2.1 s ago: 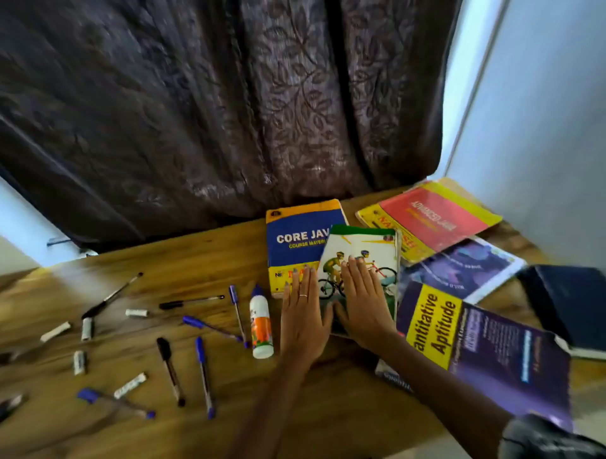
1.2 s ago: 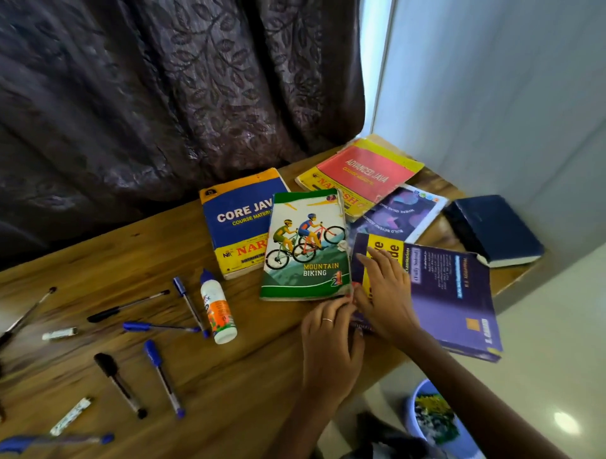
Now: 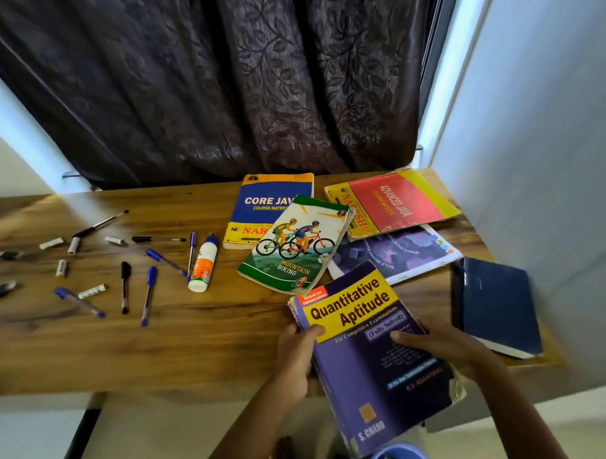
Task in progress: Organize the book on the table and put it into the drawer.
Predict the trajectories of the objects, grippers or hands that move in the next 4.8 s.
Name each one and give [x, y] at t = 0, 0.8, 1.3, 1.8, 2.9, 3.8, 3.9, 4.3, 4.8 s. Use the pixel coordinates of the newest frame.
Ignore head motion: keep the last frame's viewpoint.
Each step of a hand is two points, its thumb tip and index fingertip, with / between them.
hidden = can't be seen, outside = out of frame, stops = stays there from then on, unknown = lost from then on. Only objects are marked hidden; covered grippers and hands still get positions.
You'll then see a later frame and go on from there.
purple Quantitative Aptitude book: [375, 355] [318, 293] [302, 311] [298, 298] stops
green and white Mountain Biking notebook: [297, 244] [297, 244] [297, 244] [312, 223] [330, 207] [401, 216] stops
left hand: [323, 331]/[320, 326] [280, 276]/[257, 251] [282, 273]/[258, 260] [270, 218]/[255, 208] [261, 214]/[233, 203] stops
right hand: [391, 341]/[389, 336] [338, 287]/[337, 277] [324, 284]/[328, 270] [275, 219]/[282, 205] [347, 159]/[356, 155] [364, 216]/[373, 202] [322, 224]/[318, 216] [265, 254]/[290, 244] [265, 256]/[279, 239]

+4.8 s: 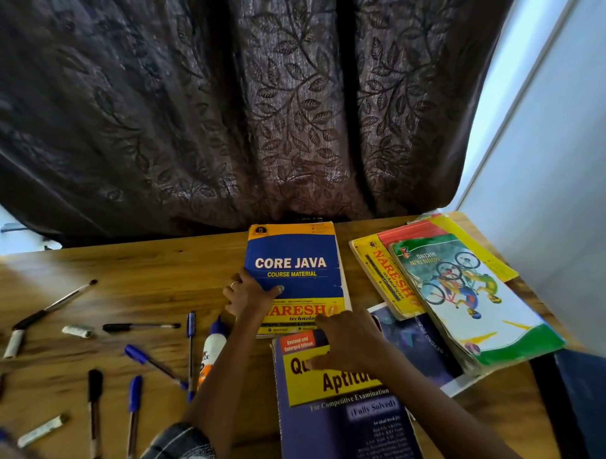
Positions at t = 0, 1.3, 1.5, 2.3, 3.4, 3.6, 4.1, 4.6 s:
purple Quantitative Aptitude book: [346, 405] outside outside [344, 395] [319, 374] [316, 375] [322, 356] [310, 351]
blue and yellow Core Java book: [296, 278] [293, 298] [292, 302] [300, 359] stops
right hand: [304, 360]/[316, 325] outside/[447, 402] outside/[477, 394] [323, 300]/[332, 298] [379, 421]/[392, 408] [382, 402]/[394, 422] [375, 400]/[364, 396] [363, 394]/[368, 397]

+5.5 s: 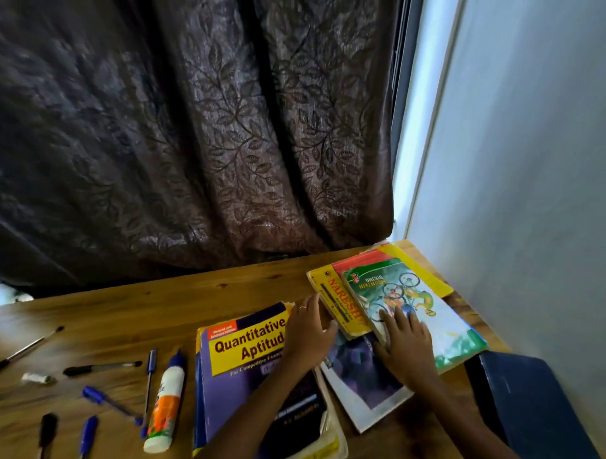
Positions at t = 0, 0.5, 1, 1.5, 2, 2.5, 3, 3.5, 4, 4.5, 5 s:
purple Quantitative Aptitude book: [260, 388] [260, 388] [260, 388] [260, 388] [260, 388] [260, 388] [247, 387] [248, 394] [258, 394] stops
red and yellow Advanced Java book: [355, 282] [355, 282] [363, 269] [321, 268] [314, 320] [336, 377] [337, 378] [337, 374] [342, 366] stops
left hand: [335, 317]/[317, 288] [327, 275]/[321, 276] [335, 252]/[327, 245] [279, 237]/[271, 234] [245, 296]/[238, 290] [218, 405]/[208, 395] [239, 403]/[211, 394] [241, 412]/[219, 398] outside outside outside
right hand: [374, 349]/[384, 327] [375, 323]/[383, 323] [378, 321]/[385, 319] [357, 319]/[357, 331] [344, 338]/[322, 323] [370, 380]/[368, 367] [371, 392]/[368, 380] [367, 391]/[369, 374] [402, 435]/[398, 433] outside outside

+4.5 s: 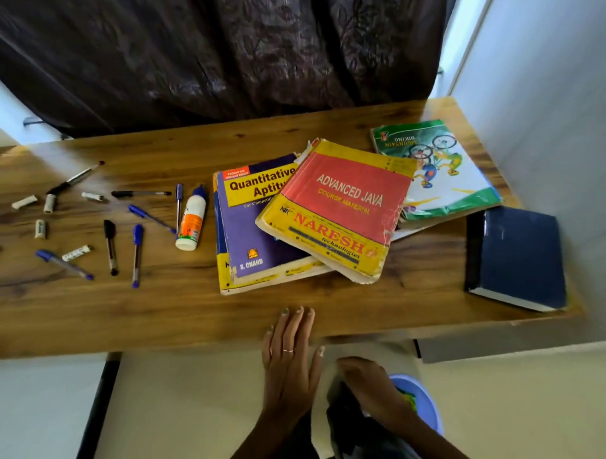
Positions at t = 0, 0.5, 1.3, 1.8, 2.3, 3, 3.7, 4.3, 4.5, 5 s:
red and yellow Advanced Java book: [341, 205] [341, 205] [341, 205] [341, 205] [347, 206] [353, 195] [391, 312] [395, 310] [392, 324] [405, 380]
wooden desk drawer: hidden [306, 339] outside outside outside outside stops
left hand: [319, 344]/[309, 312] [313, 374]/[303, 330] outside outside outside outside [301, 372]/[307, 359] [345, 343]/[321, 328] [338, 360]/[328, 354] outside/[361, 396]
right hand: [346, 372]/[336, 363] [359, 356]/[364, 339] outside [354, 451]/[341, 458] [370, 289]/[375, 259] [361, 251]/[354, 238] [422, 449]/[403, 410] [442, 341]/[470, 333] [445, 356]/[444, 344] outside/[490, 399]

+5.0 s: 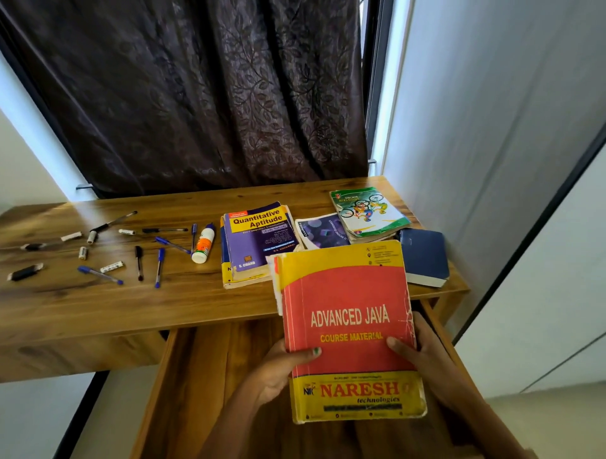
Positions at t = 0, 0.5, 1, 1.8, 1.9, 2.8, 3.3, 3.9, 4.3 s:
purple Quantitative Aptitude book: [261, 238] [261, 238] [261, 238] [261, 238] [261, 238] [261, 238] [261, 238] [264, 242] [268, 261]
blue and yellow Core Java book: [254, 276] [254, 276] [254, 276] [254, 276] [254, 276] [254, 276] [254, 276] [267, 276] [270, 301]
red and yellow Advanced Java book: [349, 333] [380, 369] [373, 371] [371, 403] [377, 403] [396, 400] [387, 386] stops
left hand: [324, 360]/[318, 339] [354, 372]/[345, 366] [343, 377]/[333, 375] [340, 426]/[326, 414] [349, 414]/[336, 399] [354, 404]/[335, 384] [264, 301]/[251, 286] [225, 281]/[221, 281] [227, 306]/[226, 310]
right hand: [390, 342]/[390, 314] [411, 370]/[417, 344] [400, 368]/[404, 346] [392, 401]/[395, 394] [407, 399]/[405, 389] [396, 430]/[401, 389] [323, 283]/[318, 277] [307, 262]/[306, 264] [312, 288]/[312, 289]

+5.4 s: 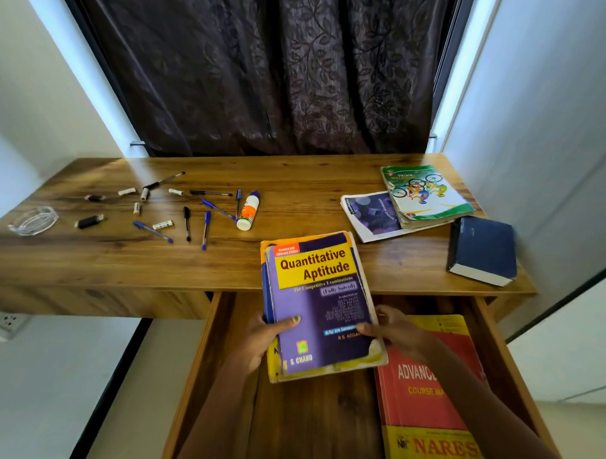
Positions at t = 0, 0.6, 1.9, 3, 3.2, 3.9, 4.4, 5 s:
purple Quantitative Aptitude book: [318, 305] [316, 350] [416, 382] [449, 404] [449, 404] [458, 402] stops
blue and yellow Core Java book: [320, 312] [309, 302] [400, 312] [419, 337] [419, 335] [417, 332] [418, 331] [416, 327]
left hand: [301, 321]/[290, 312] [286, 364]/[269, 330] [382, 383]/[357, 352] [421, 414]/[370, 373] [418, 411]/[371, 370] [430, 444]/[396, 378] [430, 435]/[390, 396] outside/[391, 372]
right hand: [358, 329]/[360, 316] [346, 364]/[352, 319] [445, 395]/[452, 367] [481, 396]/[483, 384] [436, 388]/[451, 357] [417, 400]/[423, 392] [412, 400]/[420, 374] [393, 362]/[397, 322]

